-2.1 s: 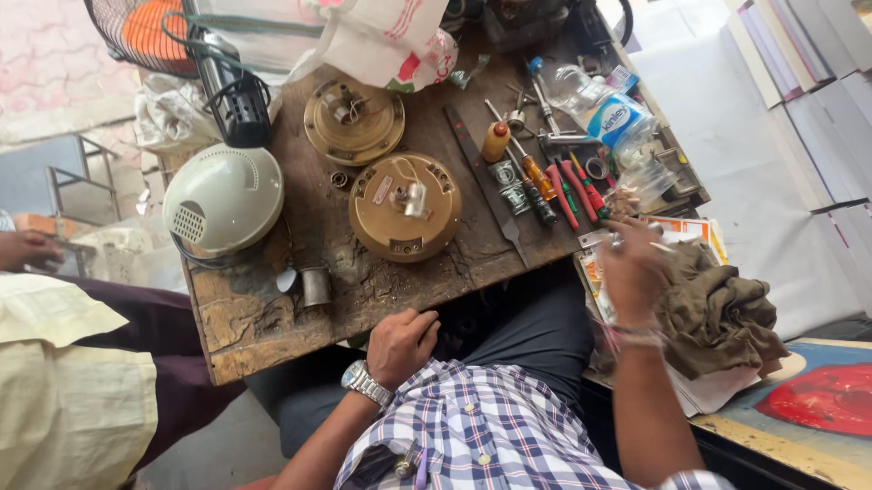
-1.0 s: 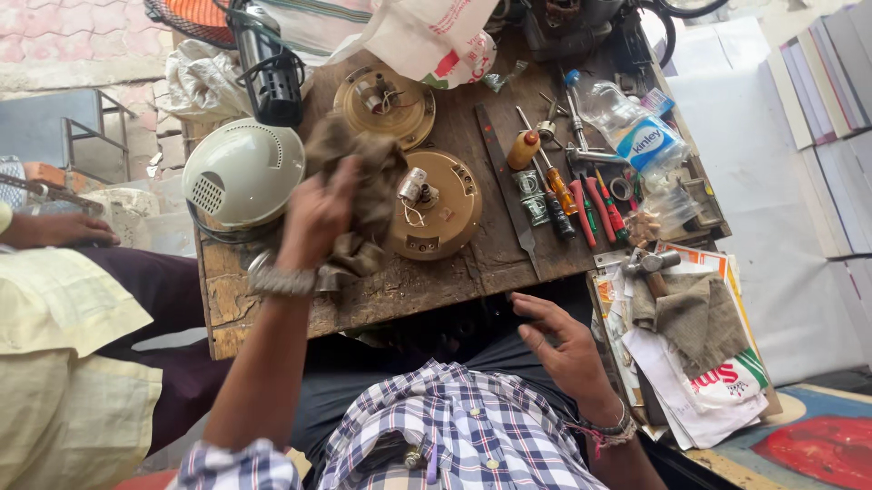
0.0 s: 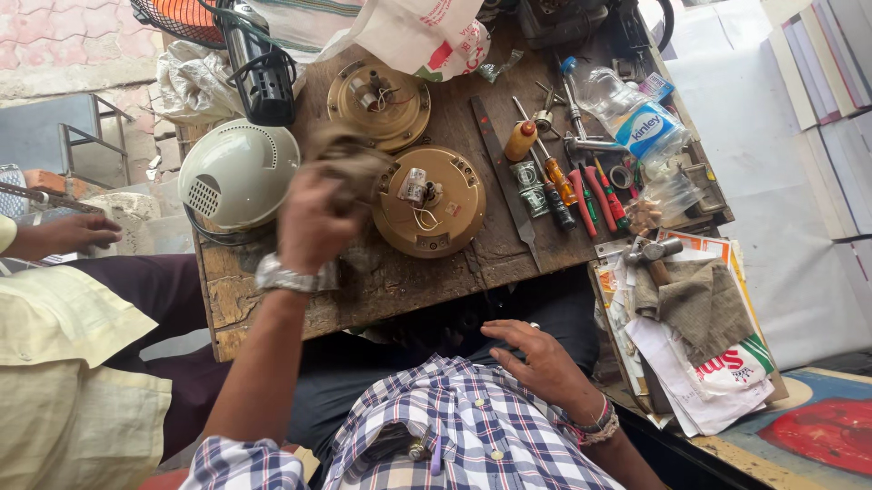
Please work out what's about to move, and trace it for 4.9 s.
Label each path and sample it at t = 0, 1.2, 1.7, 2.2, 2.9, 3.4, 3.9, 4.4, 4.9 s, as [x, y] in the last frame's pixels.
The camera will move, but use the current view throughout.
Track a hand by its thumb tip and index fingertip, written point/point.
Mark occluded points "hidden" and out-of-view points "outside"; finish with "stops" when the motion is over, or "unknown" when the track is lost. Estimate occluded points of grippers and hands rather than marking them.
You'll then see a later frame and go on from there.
olive-brown cloth rag: [346, 170] [623, 293] [764, 377] stops
round tan fan motor with wires: [429, 201] [429, 201] [429, 201] [440, 220] [443, 212] [441, 210] [440, 207] stops
left hand: [366, 210]/[353, 186] [524, 402]/[525, 379] [415, 260]/[411, 249] [437, 256]/[429, 256] [445, 251]/[424, 231] [454, 226]/[459, 218] [395, 221]/[397, 220] [437, 232]/[434, 217] [455, 218]/[453, 211]
right hand: [491, 355]/[485, 331] [664, 339]/[693, 315] [653, 332]/[664, 309] [507, 312]/[505, 295] [475, 230]/[472, 216] [474, 231]/[474, 221] [481, 242]/[482, 233] [481, 239]/[482, 230] [478, 231]/[478, 223]

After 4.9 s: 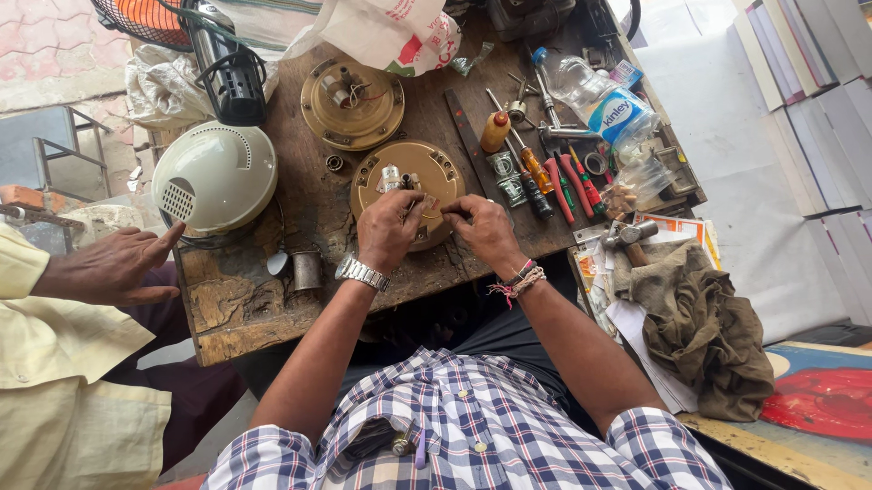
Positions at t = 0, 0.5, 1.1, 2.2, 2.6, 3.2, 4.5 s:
round tan fan motor with wires: [407, 195] [403, 183] [389, 181] [398, 190] [397, 189] [400, 176] [400, 162]
left hand: [424, 205]/[422, 199] [417, 190]/[417, 182] [406, 191]/[405, 183] [412, 204]/[411, 196] [412, 200]/[411, 189] [414, 186]/[414, 176] [375, 216]/[372, 210]
right hand: [446, 216]/[446, 209] [429, 191]/[425, 178] [419, 191]/[417, 182] [424, 195]/[423, 203] [430, 202]/[427, 186] [428, 188]/[430, 178] [444, 173]/[447, 162]

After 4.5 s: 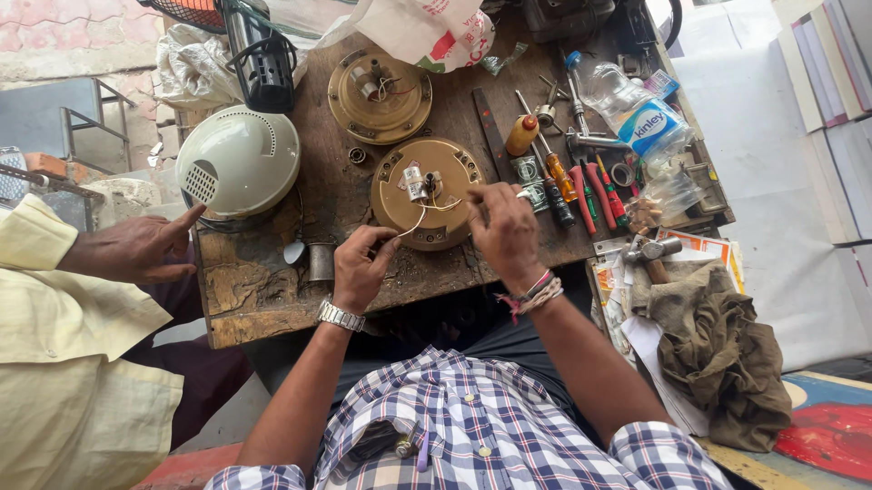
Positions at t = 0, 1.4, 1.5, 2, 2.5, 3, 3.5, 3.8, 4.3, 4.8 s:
left hand: [398, 241]/[396, 235] [443, 237]/[446, 226] [445, 235]/[447, 224] [448, 214]/[462, 203] [440, 217]/[454, 203] [445, 210]/[451, 200] stops
right hand: [469, 206]/[474, 195] [456, 230]/[460, 225] [458, 231]/[463, 226] [475, 217]/[467, 206] [460, 213]/[464, 206] [458, 206]/[455, 208] [456, 206]/[462, 190] [458, 212]/[462, 206] [453, 208]/[460, 202] [461, 207]/[457, 198]

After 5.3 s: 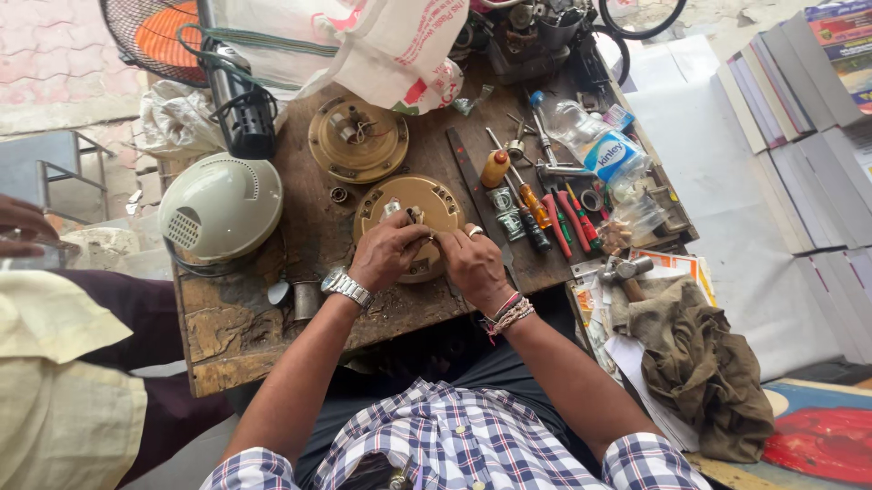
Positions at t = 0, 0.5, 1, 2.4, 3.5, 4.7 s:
green-handled screwdriver: [560, 216] [560, 216] [560, 216] [560, 216] [557, 209] [474, 257]
left hand: [424, 241]/[428, 231] [419, 244]/[425, 230] [431, 246]/[431, 234] [417, 230]/[412, 213] [414, 238]/[406, 235] [420, 230]/[414, 228]
right hand: [438, 245]/[441, 240] [443, 247]/[435, 233] [448, 241]/[443, 230] [428, 230]/[426, 224] [565, 213]/[566, 207] [478, 264]/[472, 250]

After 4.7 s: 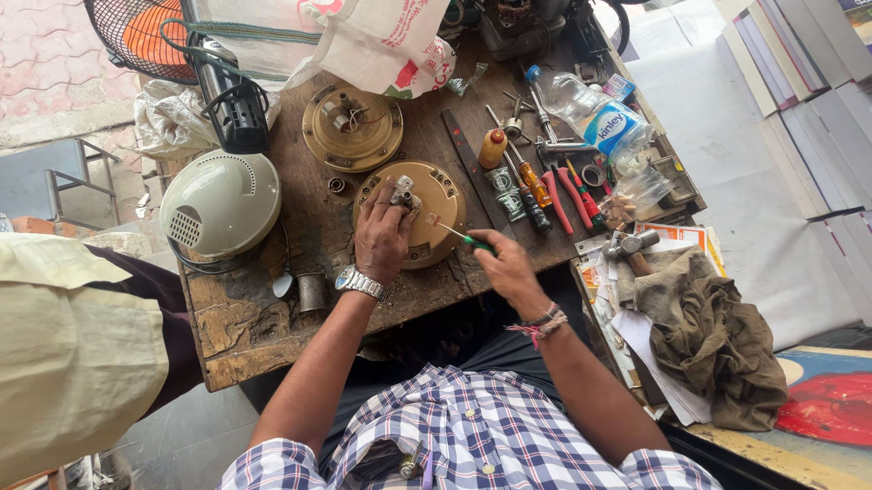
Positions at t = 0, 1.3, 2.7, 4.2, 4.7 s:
round tan fan motor with wires: [409, 215] [417, 212] [419, 214] [415, 204] [416, 196]
green-handled screwdriver: [471, 241] [461, 224] [459, 221] [458, 207] [452, 195]
left hand: [411, 217]/[404, 214] [419, 216]/[411, 215] [420, 216]/[413, 213] [418, 202]/[411, 201] [416, 195]/[409, 191]
right hand: [475, 249]/[468, 234] [452, 231]/[457, 221] [448, 220]/[462, 214] [448, 215]/[452, 199] [449, 211]/[446, 194]

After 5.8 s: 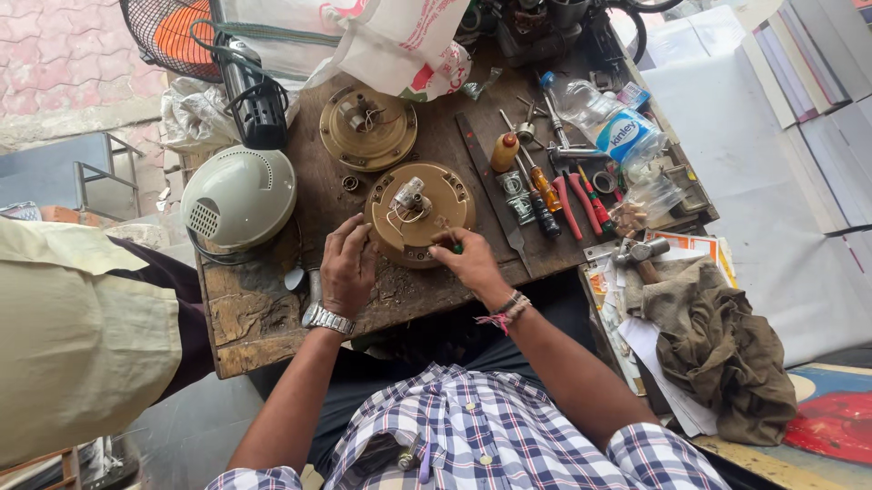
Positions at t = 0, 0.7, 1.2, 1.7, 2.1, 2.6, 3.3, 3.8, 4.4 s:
green-handled screwdriver: [451, 245] [429, 238] [438, 224] [463, 220] [462, 227] [463, 226] [452, 210] stops
left hand: [375, 242]/[369, 224] [412, 243]/[408, 241] [415, 229]/[414, 223] [409, 220]/[408, 217] [406, 216]/[402, 217] [408, 219]/[406, 216] [412, 201]/[410, 195] [412, 202]/[409, 202] [415, 202]/[413, 201]
right hand: [432, 251]/[435, 241] [424, 248]/[425, 232] [429, 232]/[428, 213] [446, 226]/[438, 209] [448, 234]/[440, 216] [449, 232]/[447, 211] [447, 220]/[446, 203] stops

